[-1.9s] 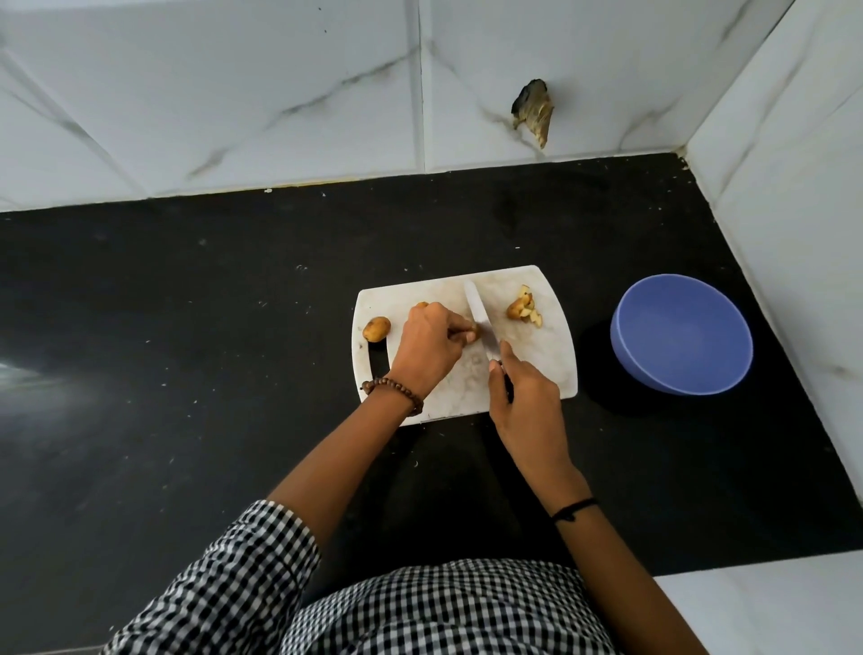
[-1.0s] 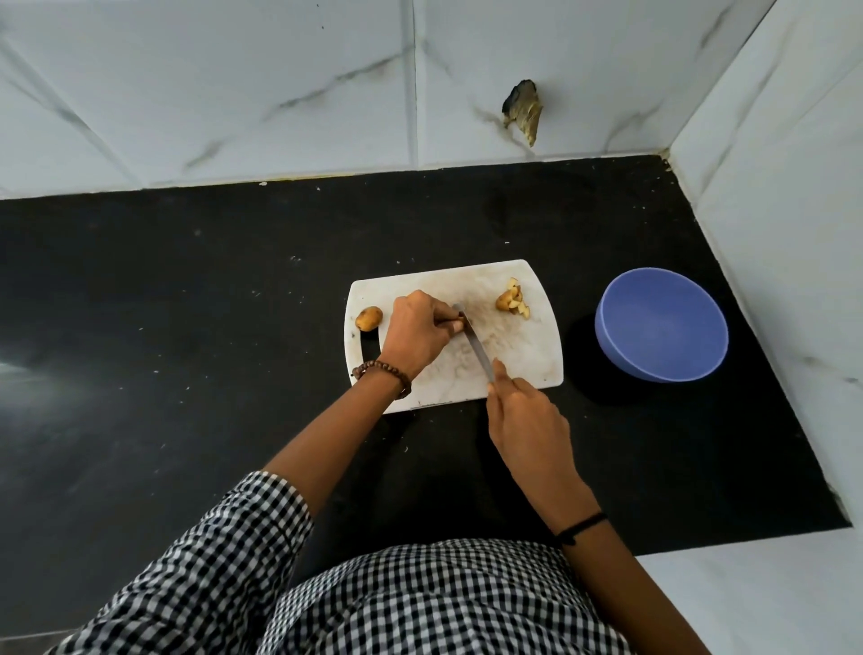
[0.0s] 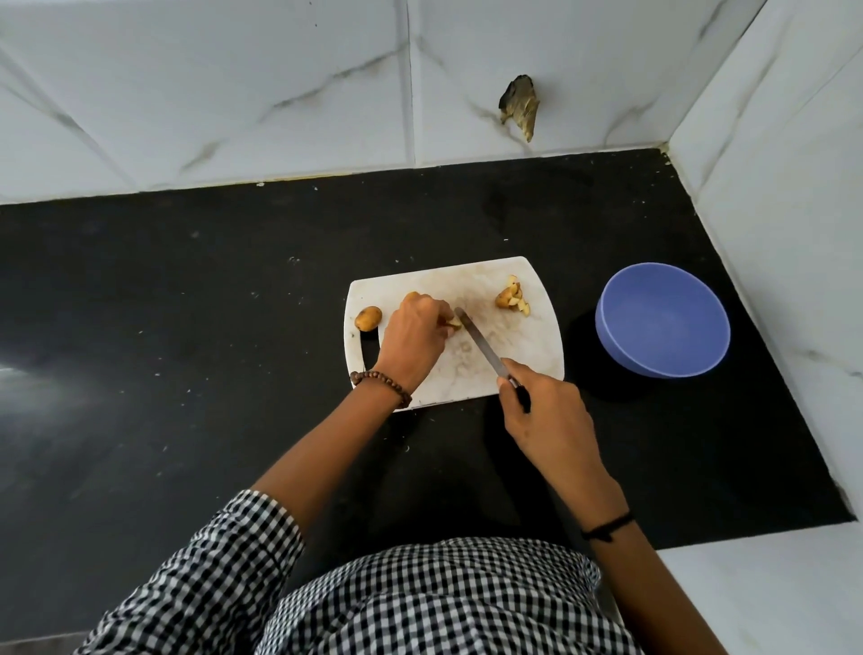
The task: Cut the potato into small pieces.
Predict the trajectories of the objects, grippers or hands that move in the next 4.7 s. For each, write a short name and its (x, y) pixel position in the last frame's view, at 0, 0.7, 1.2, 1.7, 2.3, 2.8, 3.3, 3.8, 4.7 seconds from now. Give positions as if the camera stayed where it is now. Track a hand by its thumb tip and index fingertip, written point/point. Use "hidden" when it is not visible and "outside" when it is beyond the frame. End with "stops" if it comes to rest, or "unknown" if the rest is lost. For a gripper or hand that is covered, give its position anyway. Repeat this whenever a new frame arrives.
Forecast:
kitchen knife with black handle: (495, 359) (472, 334) (462, 326) (476, 366) (488, 323) (454, 273) (467, 272) (442, 285) (483, 292)
left hand: (446, 326)/(450, 316) (445, 324)/(455, 315) (443, 325)/(453, 316) (445, 322)/(449, 313) (437, 331)/(434, 308) (426, 325)/(423, 306) (426, 326)/(418, 300) (429, 323)/(421, 320) (453, 332)/(451, 315)
right hand: (500, 376)/(503, 350) (474, 352)/(479, 316) (459, 346)/(469, 311) (480, 395)/(486, 358) (477, 363)/(498, 369) (455, 313)/(465, 302) (450, 318)/(477, 309) (437, 328)/(453, 316) (477, 321)/(488, 319)

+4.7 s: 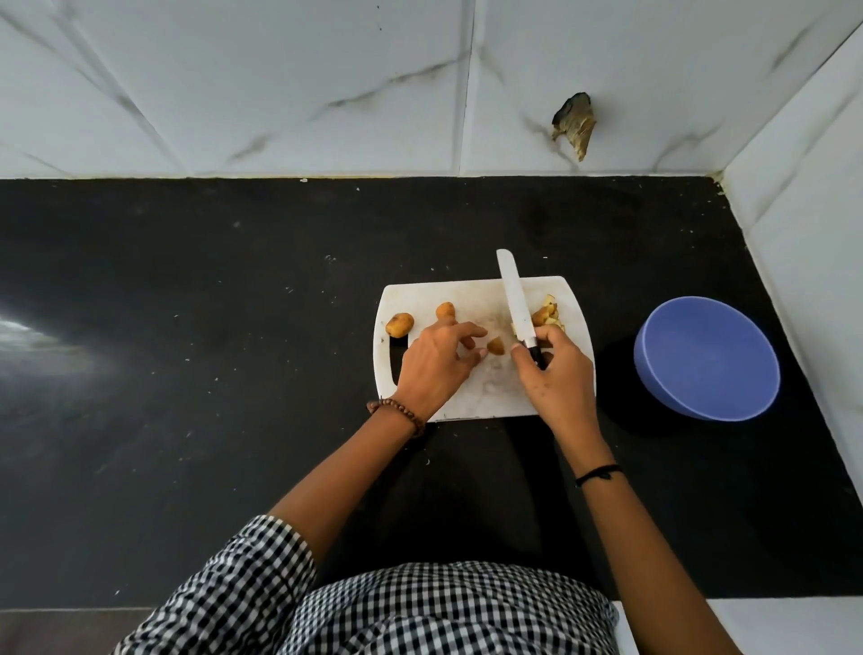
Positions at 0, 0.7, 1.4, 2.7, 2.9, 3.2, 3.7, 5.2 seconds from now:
kitchen knife with black handle: (520, 311) (506, 350) (503, 351) (503, 353) (518, 381) (533, 392) (553, 368) (491, 344)
left hand: (485, 348)/(484, 330) (492, 345)/(491, 340) (491, 345)/(491, 339) (490, 346)/(490, 340) (492, 346)/(492, 340) (492, 346)/(491, 338) (495, 348)/(508, 327) (483, 341)/(478, 331)
right hand: (512, 340)/(523, 339) (512, 369)/(513, 358) (504, 392)/(521, 364) (508, 371)/(513, 367) (528, 397)/(529, 395) (547, 408)/(550, 401) (561, 387)/(557, 383) (487, 371)/(506, 332)

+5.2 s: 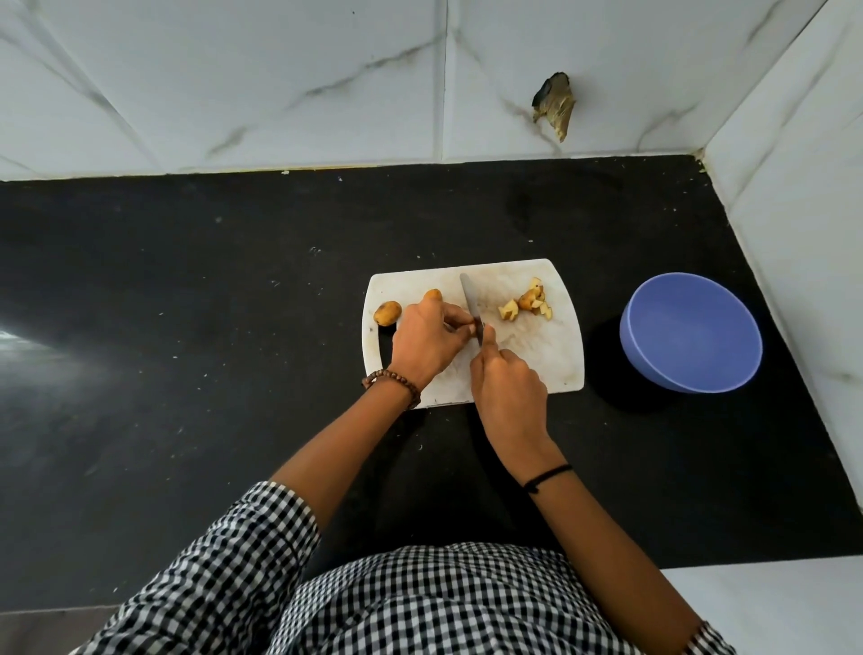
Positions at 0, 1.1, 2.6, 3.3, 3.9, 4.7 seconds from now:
kitchen knife with black handle: (479, 328) (516, 356) (469, 302) (474, 333) (465, 332) (460, 322)
small potato chunk: (473, 328) (500, 327) stops
small round potato: (433, 297) (433, 297) (457, 325) stops
right hand: (475, 355)/(493, 315) (508, 379)/(521, 392) (462, 333)/(473, 321) (481, 353)/(479, 354) (465, 359)/(481, 326) (462, 350)/(476, 313)

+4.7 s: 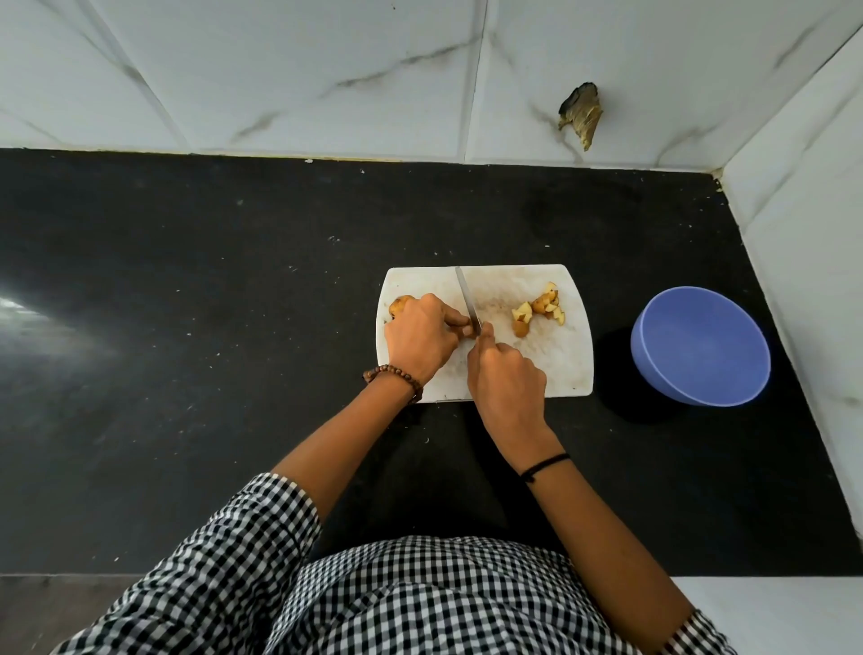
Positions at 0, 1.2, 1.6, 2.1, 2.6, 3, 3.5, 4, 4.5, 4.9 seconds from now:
kitchen knife with black handle: (475, 320) (510, 392) (524, 351) (519, 335) (510, 335) (497, 332) (496, 335) (493, 336) (483, 318) (492, 356)
right hand: (475, 348)/(491, 313) (523, 410)/(526, 404) (527, 365)/(528, 367) (515, 343)/(513, 351) (506, 358)/(509, 345) (500, 352)/(506, 337) (498, 361)/(509, 335) (494, 365)/(508, 336) (480, 351)/(496, 319) (494, 387)/(506, 357)

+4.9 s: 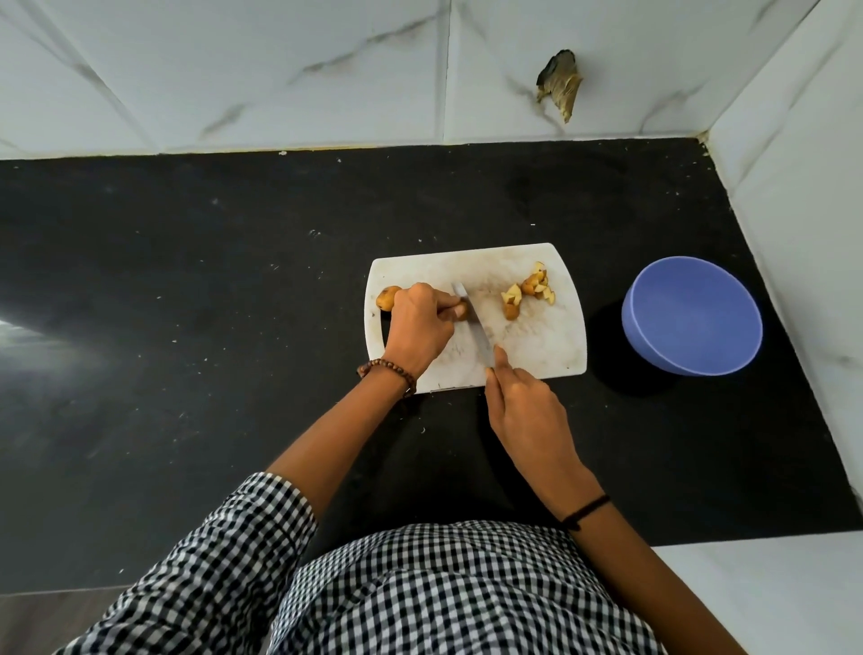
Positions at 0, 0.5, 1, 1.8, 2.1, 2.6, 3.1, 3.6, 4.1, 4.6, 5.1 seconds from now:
kitchen knife with black handle: (483, 342) (502, 375) (493, 334) (469, 317) (461, 307) (478, 345) (508, 370) (476, 285) (504, 263) (492, 268) (508, 267)
small round potato: (460, 311) (464, 315) (463, 313) (462, 309) (462, 310) (464, 312) (464, 313) (460, 310) (491, 305) (500, 302) (510, 302)
left hand: (451, 307)/(460, 304) (452, 306)/(455, 300) (458, 311)/(457, 302) (453, 311)/(453, 300) (449, 311)/(451, 301) (452, 309)/(450, 299) (453, 306)/(457, 300) (435, 309)/(439, 293) (479, 302)/(486, 279) (488, 306)/(495, 286) (499, 306)/(505, 283)
right hand: (486, 372)/(497, 341) (516, 405)/(519, 368) (495, 357)/(499, 329) (468, 351)/(484, 315) (462, 343)/(477, 303) (485, 383)/(493, 343) (516, 403)/(518, 374) (457, 332)/(482, 315) (493, 308)/(512, 298) (499, 310)/(509, 298) (508, 309)/(520, 295)

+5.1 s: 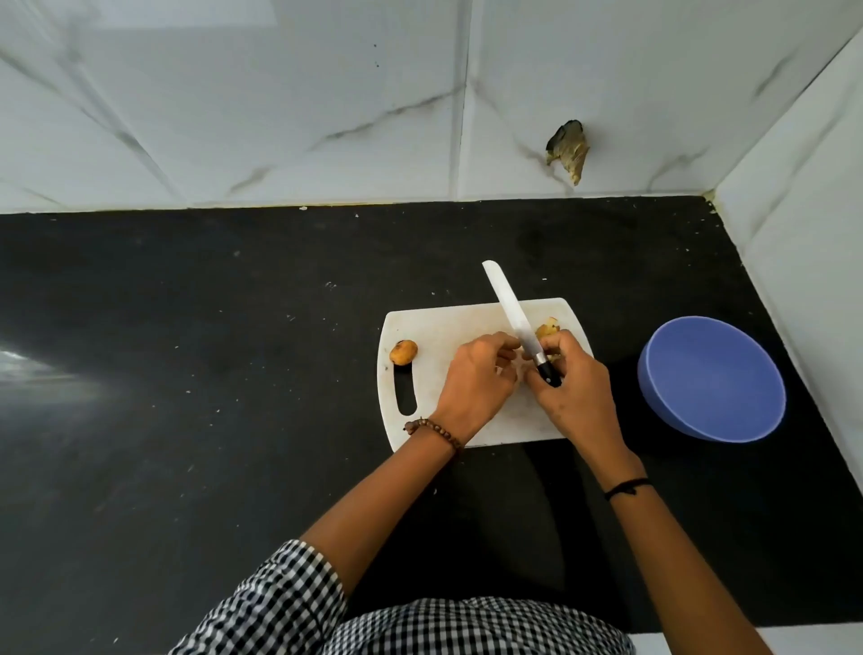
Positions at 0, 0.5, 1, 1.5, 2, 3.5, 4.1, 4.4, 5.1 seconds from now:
kitchen knife with black handle: (520, 324) (449, 338) (481, 342) (482, 360) (494, 367) (484, 374) (467, 356) (473, 372) (507, 421)
small round potato: (523, 362) (550, 369) stops
small oval potato: (403, 352) (403, 351) (460, 366) (464, 362) (469, 362) stops
left hand: (512, 363)/(518, 339) (414, 358)/(398, 339) (469, 379)/(458, 353) (471, 373)/(463, 346) (470, 370)/(460, 348) stops
right hand: (521, 366)/(533, 353) (452, 373)/(464, 362) (477, 375)/(493, 369) (483, 387)/(494, 382) (498, 389)/(498, 381) (483, 403)/(495, 412) (468, 383)/(481, 392) (473, 395)/(485, 404) (513, 443)/(530, 465)

